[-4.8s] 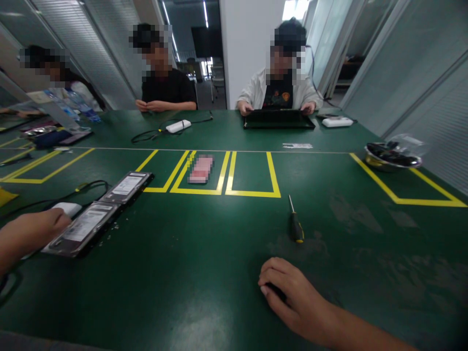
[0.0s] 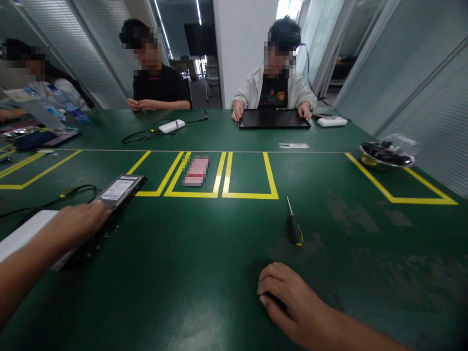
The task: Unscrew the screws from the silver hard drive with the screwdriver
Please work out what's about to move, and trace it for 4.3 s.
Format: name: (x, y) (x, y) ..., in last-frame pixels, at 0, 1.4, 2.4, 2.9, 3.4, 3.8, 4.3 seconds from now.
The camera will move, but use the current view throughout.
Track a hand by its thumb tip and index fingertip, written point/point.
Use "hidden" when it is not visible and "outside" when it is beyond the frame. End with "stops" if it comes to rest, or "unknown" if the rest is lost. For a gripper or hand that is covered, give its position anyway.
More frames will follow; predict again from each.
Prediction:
silver hard drive with white label: (118, 191) hidden (252, 273) (247, 269) (245, 262) stops
right hand: (267, 297)/(260, 302) (266, 300)/(262, 304) (267, 316)/(259, 278) (252, 319)/(243, 280) (244, 306)/(237, 271) (248, 309)/(239, 272) (248, 311)/(239, 272)

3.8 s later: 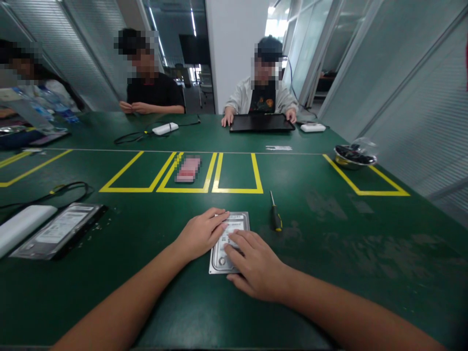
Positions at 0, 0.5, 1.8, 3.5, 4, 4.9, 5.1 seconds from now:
left hand: (225, 225)/(231, 215) (224, 224)/(232, 214) (132, 211)/(124, 209) (148, 202)/(147, 200) (192, 194)/(193, 201) (213, 207)/(214, 207) (214, 210)/(215, 209)

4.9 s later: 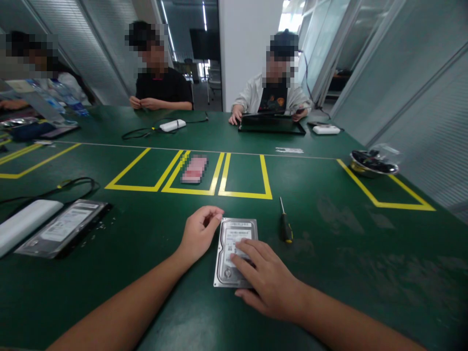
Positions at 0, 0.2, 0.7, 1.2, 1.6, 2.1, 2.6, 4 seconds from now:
left hand: (221, 215)/(222, 214) (222, 218)/(223, 217) (217, 218)/(217, 216) (222, 219)/(221, 222) (221, 220)/(223, 221) (221, 222)/(224, 224) stops

